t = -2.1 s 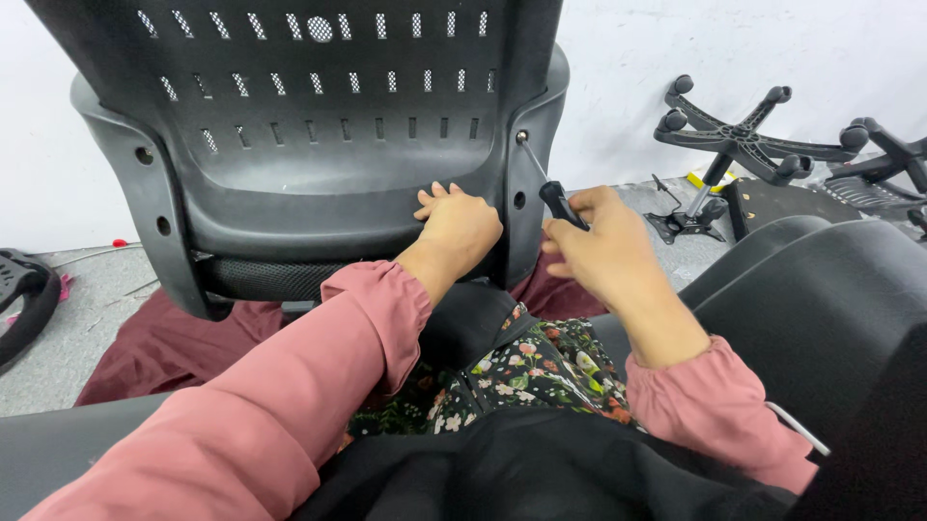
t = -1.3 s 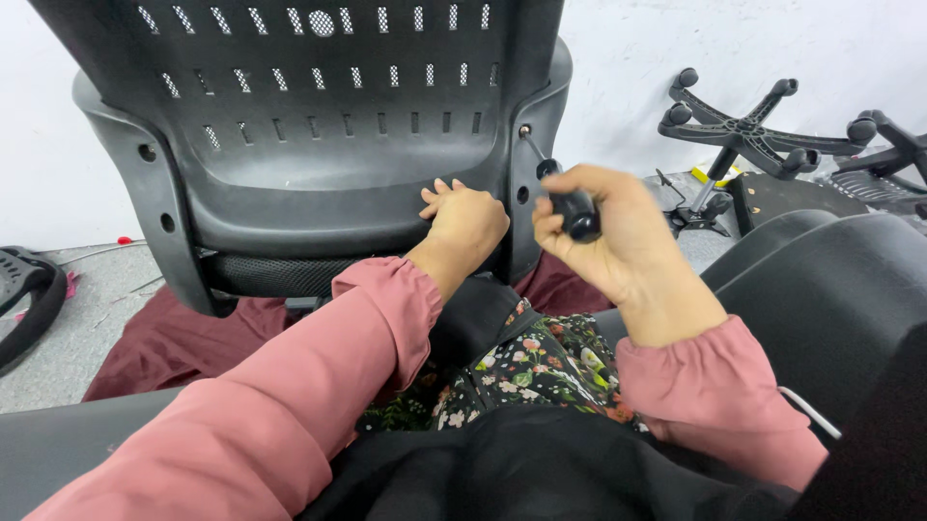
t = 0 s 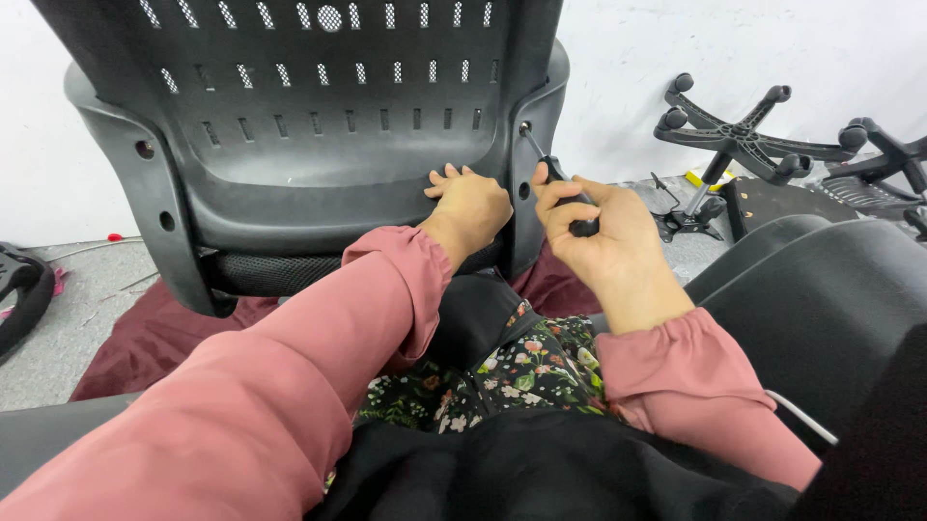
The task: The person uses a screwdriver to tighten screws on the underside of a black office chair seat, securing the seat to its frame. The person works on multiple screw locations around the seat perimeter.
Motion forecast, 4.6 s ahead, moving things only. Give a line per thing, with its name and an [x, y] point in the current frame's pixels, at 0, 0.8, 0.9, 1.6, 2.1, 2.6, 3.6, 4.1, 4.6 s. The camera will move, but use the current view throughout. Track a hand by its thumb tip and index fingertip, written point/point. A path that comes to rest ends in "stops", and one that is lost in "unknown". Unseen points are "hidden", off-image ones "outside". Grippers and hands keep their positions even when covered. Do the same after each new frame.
black-handled screwdriver: [558, 177] [554, 181] [552, 185] [582, 196] [566, 157] [561, 166] [559, 171] [559, 169] [594, 178]
left hand: [470, 228]/[475, 194] [463, 228]/[470, 198] [462, 222]/[468, 195] [464, 224]/[471, 201] [460, 227]/[463, 212] [513, 206]/[489, 192] [464, 203]/[478, 224] [434, 180]/[470, 222] [442, 183]/[467, 217]
right hand: [573, 173]/[548, 171] [556, 192]/[549, 208] [569, 182]/[554, 192] [565, 221]/[571, 214] [555, 148]/[553, 139] [559, 143]/[551, 139] [557, 147]/[556, 146] [551, 148]/[559, 150] [565, 189]/[572, 189]

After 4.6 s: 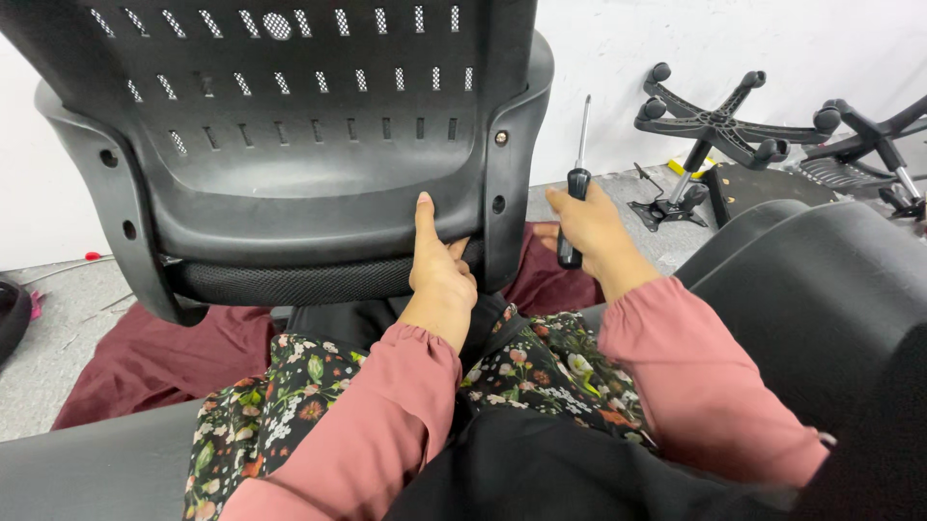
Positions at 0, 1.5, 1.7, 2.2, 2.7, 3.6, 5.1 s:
black-handled screwdriver: [578, 182] [514, 194] [521, 204] [527, 209] [538, 213] [532, 206] [539, 202]
right hand: [549, 194]/[557, 194] [513, 217]/[512, 194] [523, 216]/[529, 191] [527, 243]/[543, 220] [544, 236]/[545, 207] [538, 225]/[552, 198] [547, 222]/[544, 183]

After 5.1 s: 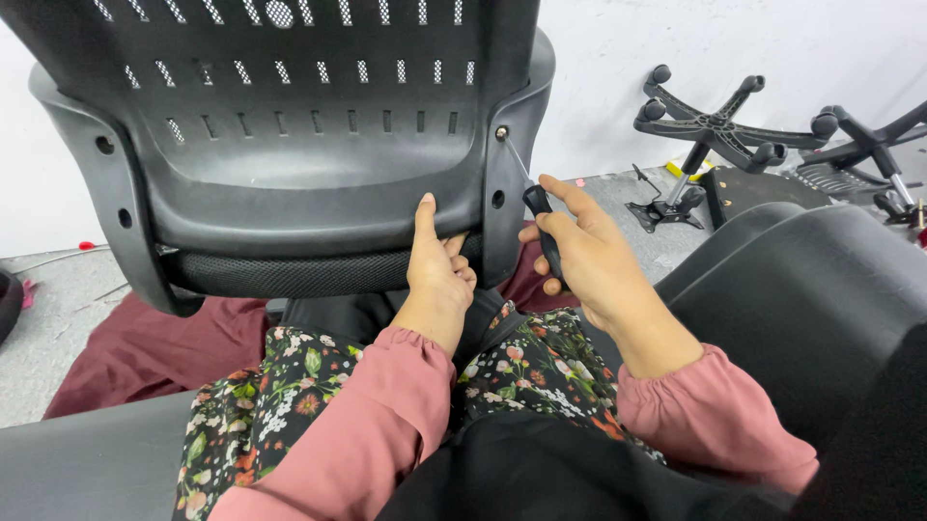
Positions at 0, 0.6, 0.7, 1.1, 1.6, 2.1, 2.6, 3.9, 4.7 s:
black-handled screwdriver: [537, 200] [538, 198] [539, 196] [534, 199] [531, 197] [530, 191] [535, 199] [446, 256] [528, 201]
left hand: [428, 195]/[460, 229] [425, 194]/[449, 224] [425, 195]/[449, 225] [424, 194]/[454, 225] [426, 195]/[451, 226] [426, 195]/[450, 227] [424, 193]/[453, 224] [414, 191]/[450, 229] [360, 219]/[464, 232]
right hand: [545, 220]/[543, 181] [541, 222]/[542, 179] [540, 221]/[541, 177] [541, 220]/[541, 179] [541, 212]/[542, 187] [534, 211]/[542, 175] [538, 223]/[545, 180] [455, 287]/[454, 230] [521, 222]/[541, 184]

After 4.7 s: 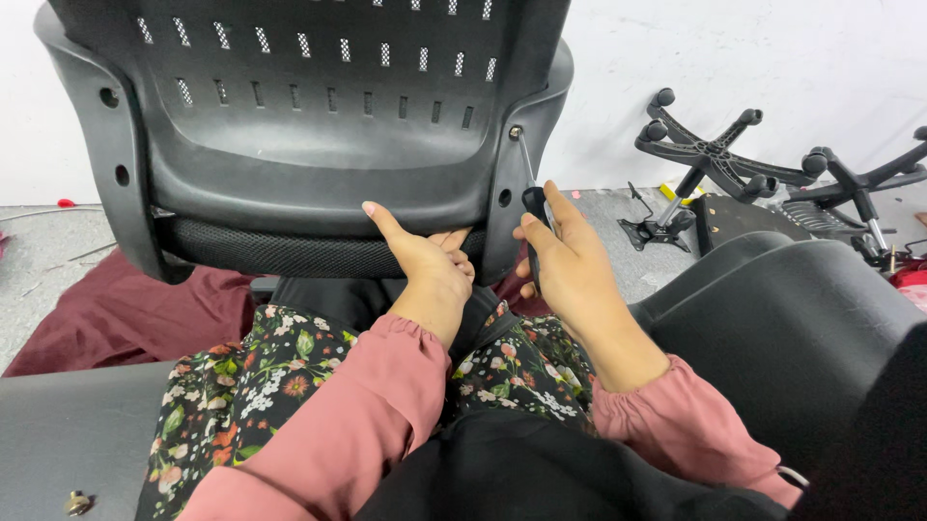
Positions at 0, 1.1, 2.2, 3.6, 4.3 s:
black-handled screwdriver: [535, 201] [532, 205] [543, 191] [528, 173] [540, 186]
left hand: [363, 205]/[464, 227] [366, 206]/[466, 227] [445, 184]/[458, 224] stops
right hand: [526, 221]/[548, 185] [524, 252]/[542, 195] [539, 205]/[545, 186] [515, 197]/[557, 160] [571, 196]/[545, 226]

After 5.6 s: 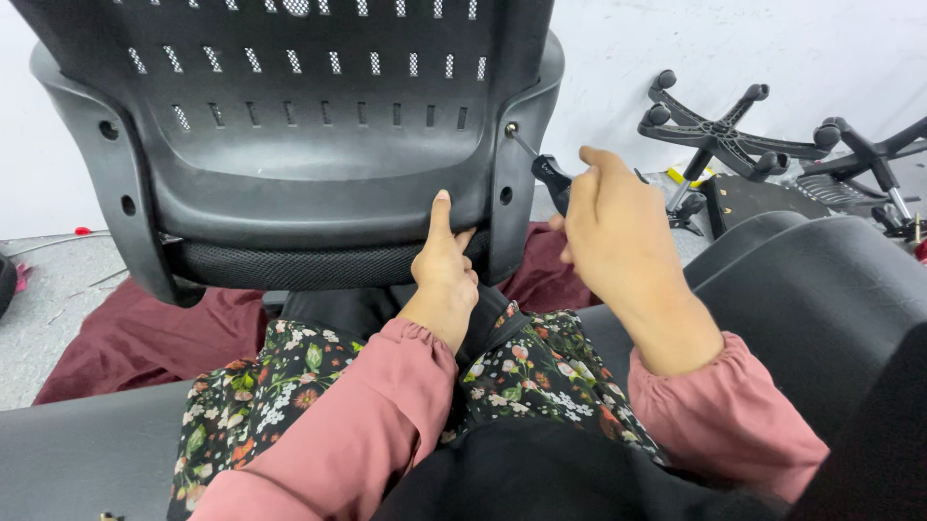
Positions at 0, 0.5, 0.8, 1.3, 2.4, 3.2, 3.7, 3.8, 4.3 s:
black-handled screwdriver: [549, 172] [536, 178] [548, 177] [546, 173] [553, 184] [550, 182] [529, 194] [529, 190] [540, 195]
right hand: [581, 180]/[579, 160] [555, 160]/[536, 194] [550, 204]/[562, 199] [549, 175]/[546, 192] [550, 222]/[572, 190] [571, 173]/[547, 199] [534, 210]/[523, 212] [536, 204]/[520, 206] [547, 203]/[538, 217]

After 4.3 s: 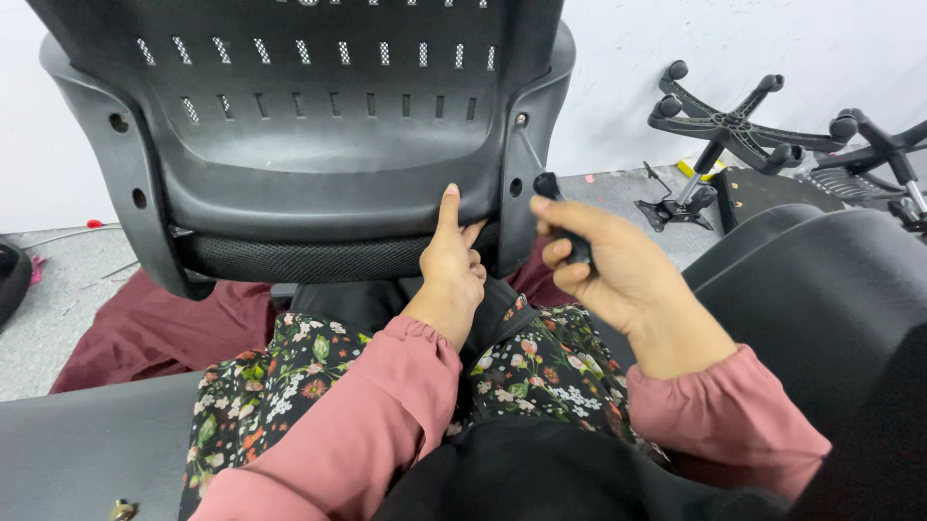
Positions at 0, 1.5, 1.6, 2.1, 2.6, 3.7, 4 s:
black-handled screwdriver: [547, 188] [299, 349] [301, 349] [331, 332] [382, 283] [519, 241] [536, 233]
left hand: [453, 186]/[475, 219] outside outside outside [177, 446]/[177, 453] [464, 268]/[469, 255] [475, 259]/[475, 250]
right hand: [555, 196]/[545, 210] [317, 393]/[316, 378] [319, 393]/[317, 377] [344, 373]/[341, 366] [388, 320]/[388, 318] [477, 273]/[470, 273] [494, 266]/[490, 263]

